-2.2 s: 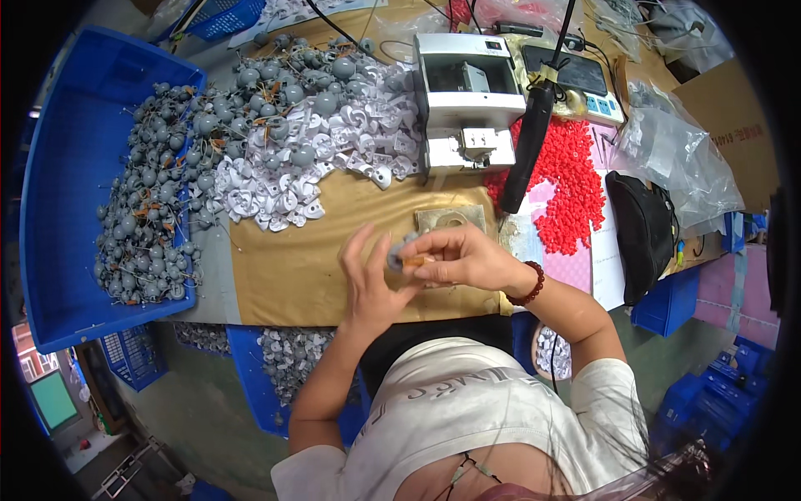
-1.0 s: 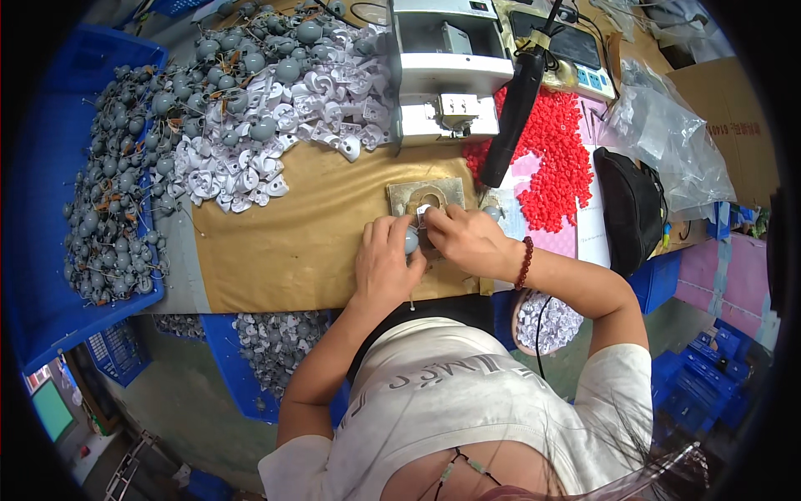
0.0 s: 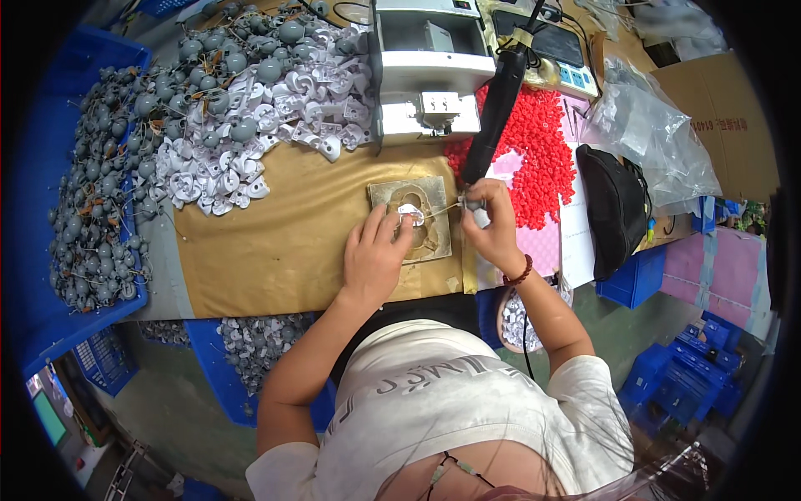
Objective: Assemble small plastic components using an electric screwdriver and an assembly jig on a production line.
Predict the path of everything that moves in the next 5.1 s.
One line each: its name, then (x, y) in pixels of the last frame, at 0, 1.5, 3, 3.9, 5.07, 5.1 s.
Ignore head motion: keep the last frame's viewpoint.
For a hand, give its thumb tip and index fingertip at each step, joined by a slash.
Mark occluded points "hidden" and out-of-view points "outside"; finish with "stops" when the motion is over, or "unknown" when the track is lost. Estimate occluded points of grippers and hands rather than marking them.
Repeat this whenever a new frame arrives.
black electric screwdriver: (494, 113) (494, 113) (494, 98) (511, 244) (497, 111) (497, 111)
gray ball component with wires: (403, 229) (411, 206) (411, 204) (413, 204) stops
left hand: (396, 244)/(408, 222) (406, 228)/(405, 210) (411, 225)/(408, 199) (410, 226)/(412, 199) (410, 227)/(408, 208) (410, 227)/(408, 208)
right hand: (464, 213)/(469, 195) (413, 217)/(418, 180) (419, 146)/(435, 103) (426, 240)/(448, 212) (416, 192)/(416, 183) (413, 188)/(413, 180)

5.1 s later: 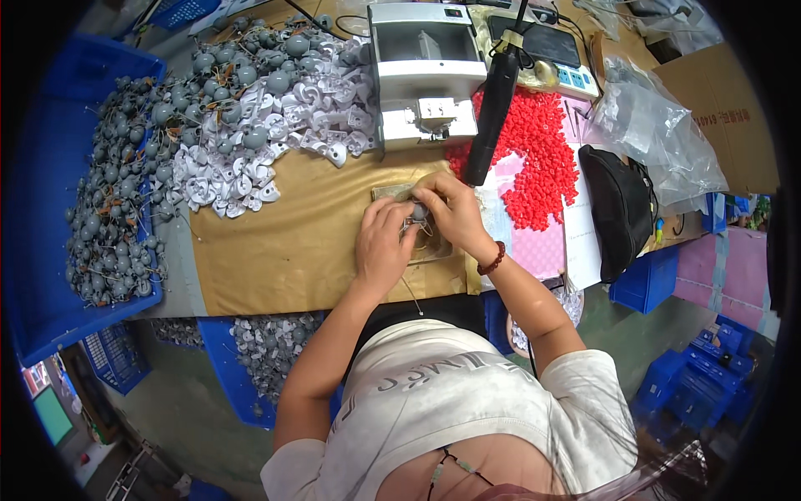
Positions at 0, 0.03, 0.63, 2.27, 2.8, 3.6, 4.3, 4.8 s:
gray ball component with wires: (254, 138) (254, 138) (254, 138) (254, 138) (254, 138) (254, 119) (270, 206) (288, 249)
gray ball component with wires: hidden hidden hidden hidden hidden hidden (267, 127) (260, 155)
white plastic base piece: hidden hidden hidden (343, 197) (411, 221) (419, 216) (411, 219) (410, 212)
small red plastic insert: hidden hidden hidden (486, 173) (415, 224) (414, 218) hidden hidden
left hand: (413, 229)/(410, 210) (413, 229)/(410, 210) (414, 228)/(409, 210) (344, 198)/(343, 174) (408, 236)/(415, 214) (263, 132)/(242, 96) (274, 224)/(264, 169) (290, 270)/(283, 221)
right hand: (417, 195)/(417, 186) (415, 192)/(415, 184) (417, 175)/(414, 180) (491, 182)/(482, 176) (425, 226)/(432, 217) (420, 228)/(418, 209) (405, 213)/(402, 194) (384, 214)/(381, 202)

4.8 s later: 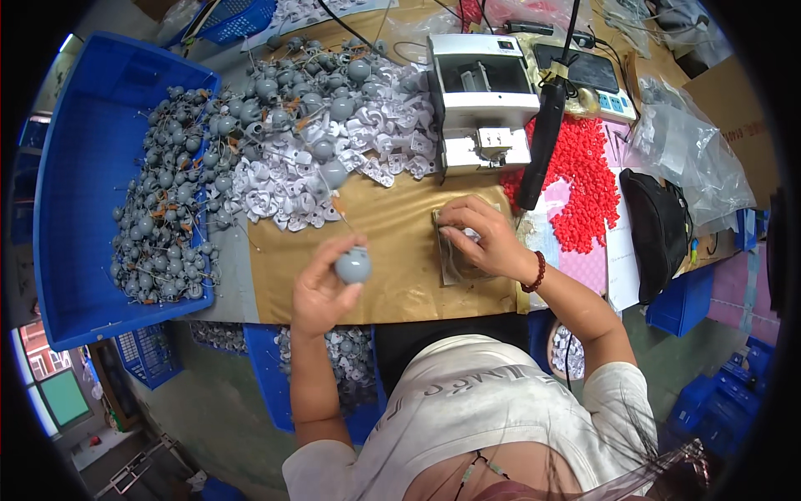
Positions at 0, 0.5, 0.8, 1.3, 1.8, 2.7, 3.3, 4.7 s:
gray ball component with wires: (353, 264) (394, 289) (351, 259) (341, 264) (353, 173) (364, 207) stops
gray ball component with wires: (332, 174) (379, 240) (380, 238) (383, 230) (461, 278) (471, 268) (472, 260) (476, 232)
left hand: (356, 284)/(353, 238) (388, 308)/(395, 273) (352, 273)/(343, 241) (336, 279)/(323, 238) (367, 188)/(343, 152) (473, 283)/(460, 248) (465, 269)/(469, 241) (462, 264)/(466, 246)
right hand: (447, 235)/(444, 224) (396, 235)/(386, 217) (399, 233)/(381, 204) (415, 232)/(397, 220) (485, 275)/(481, 265) (484, 261)/(469, 243) (487, 267)/(477, 251) (476, 239)/(485, 232)

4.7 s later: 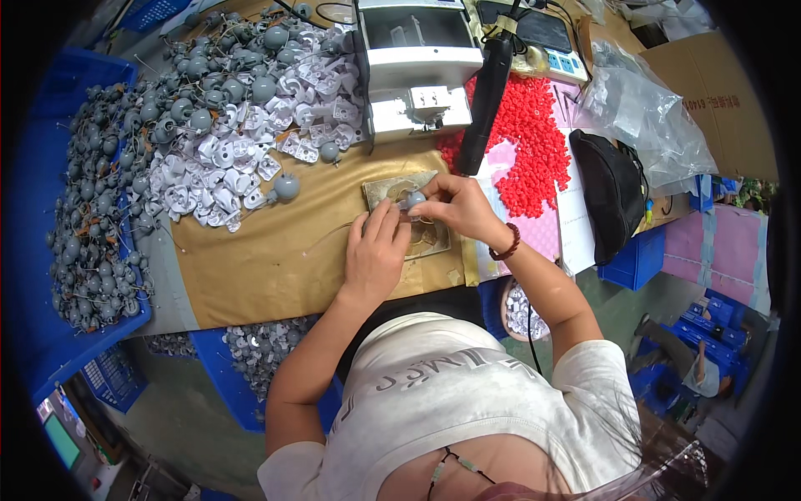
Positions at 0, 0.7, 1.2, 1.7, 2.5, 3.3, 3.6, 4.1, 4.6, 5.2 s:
black electric screwdriver: (486, 104) (486, 104) (587, 79) (468, 55) (513, 185) (523, 117) (485, 93) stops
gray ball component with wires: (413, 203) (408, 198) (408, 199) (408, 199) (408, 200) (407, 199) (410, 204) (410, 203) (403, 218) hidden
white plastic base piece: (408, 213) (412, 212) hidden hidden hidden (409, 214) (409, 218) (407, 219) (397, 230) hidden
left hand: (400, 240)/(403, 220) (406, 222)/(406, 199) (406, 222)/(404, 201) (406, 221)/(404, 199) (407, 221)/(407, 199) (407, 218)/(398, 194) (407, 222)/(402, 203) (406, 222)/(404, 204) (395, 241)/(387, 220) (264, 259)/(256, 244)
right hand: (414, 211)/(423, 202) (468, 131)/(495, 107) (488, 74)/(528, 31) (410, 94)/(428, 65) (418, 207)/(436, 151) (465, 137)/(482, 111) (472, 153)/(480, 133) (409, 172)/(404, 176) (434, 156)/(421, 150) (501, 185)/(498, 179)

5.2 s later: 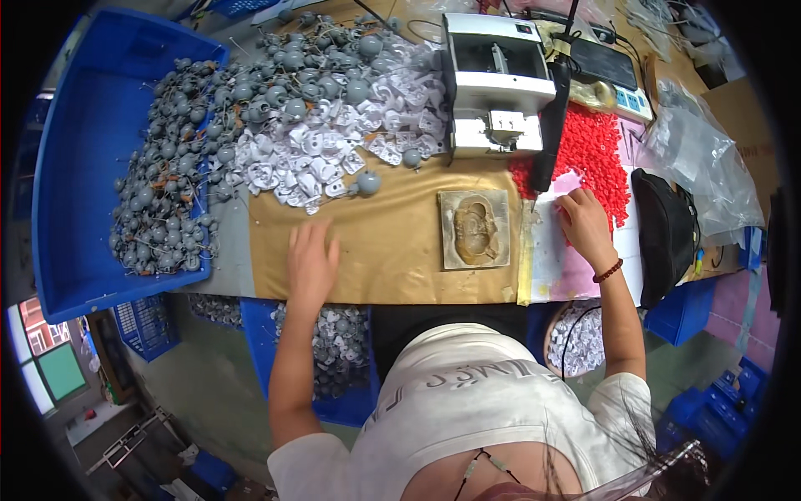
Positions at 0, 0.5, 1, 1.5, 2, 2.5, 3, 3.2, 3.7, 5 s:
gray ball component with wires: (368, 184) (368, 184) (390, 195) (397, 197) (398, 196) (396, 242) (447, 277) (447, 272) (446, 256) (482, 217)
white plastic base piece: hidden (317, 176) (399, 211) (477, 227) stops
small red plastic insert: hidden (564, 187) (537, 209) (492, 230) (483, 228) (474, 225) (474, 225) (474, 225) hidden hidden
left hand: (335, 244)/(330, 228) (330, 208)/(330, 193) (403, 227)/(404, 214) (473, 243)/(475, 234) (441, 223)/(432, 197) (397, 211)/(401, 202) (445, 254)/(454, 251) (456, 273)/(459, 265) (448, 269)/(459, 256) (460, 247)/(471, 230)
right hand: (563, 213)/(561, 207) (568, 198)/(564, 195) (540, 214)/(536, 209) (498, 235)/(504, 229) (478, 238)/(478, 227) (480, 233)/(483, 199) (488, 242)/(483, 228) (492, 246)/(481, 234) (491, 253)/(477, 232) (488, 220)/(486, 206)

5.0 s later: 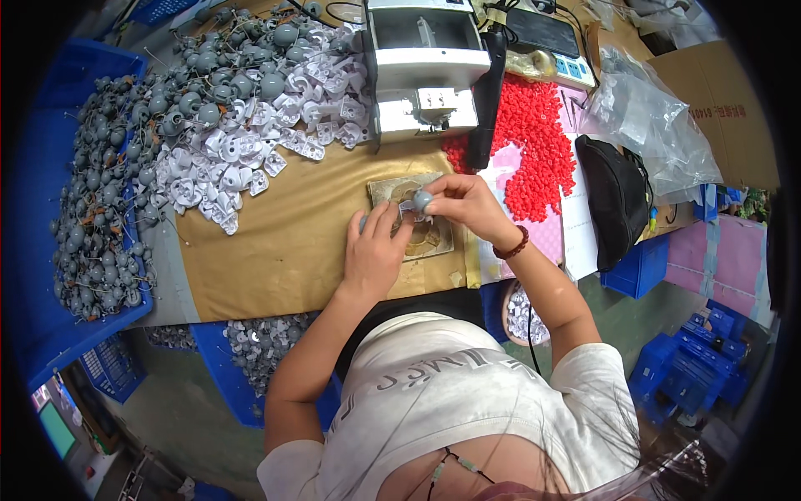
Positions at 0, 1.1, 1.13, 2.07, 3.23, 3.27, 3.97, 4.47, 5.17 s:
black electric screwdriver: (487, 98) (580, 90) (590, 94) (539, 32) (491, 172) (494, 172) (494, 240) (527, 97) (486, 95)
left hand: (399, 238)/(408, 219) (411, 221)/(412, 198) (411, 222)/(412, 198) (412, 221)/(409, 196) (410, 219)/(411, 198) (410, 219)/(411, 198) (411, 224)/(413, 198) (411, 218)/(402, 193) (407, 223)/(405, 207)
right hand: (425, 206)/(421, 191) (505, 88)/(537, 62) (508, 85)/(545, 51) (446, 42)/(470, 28) (415, 203)/(434, 135) (415, 204)/(434, 136) (423, 236)/(436, 207) (515, 104)/(525, 95) (417, 173)/(412, 170)

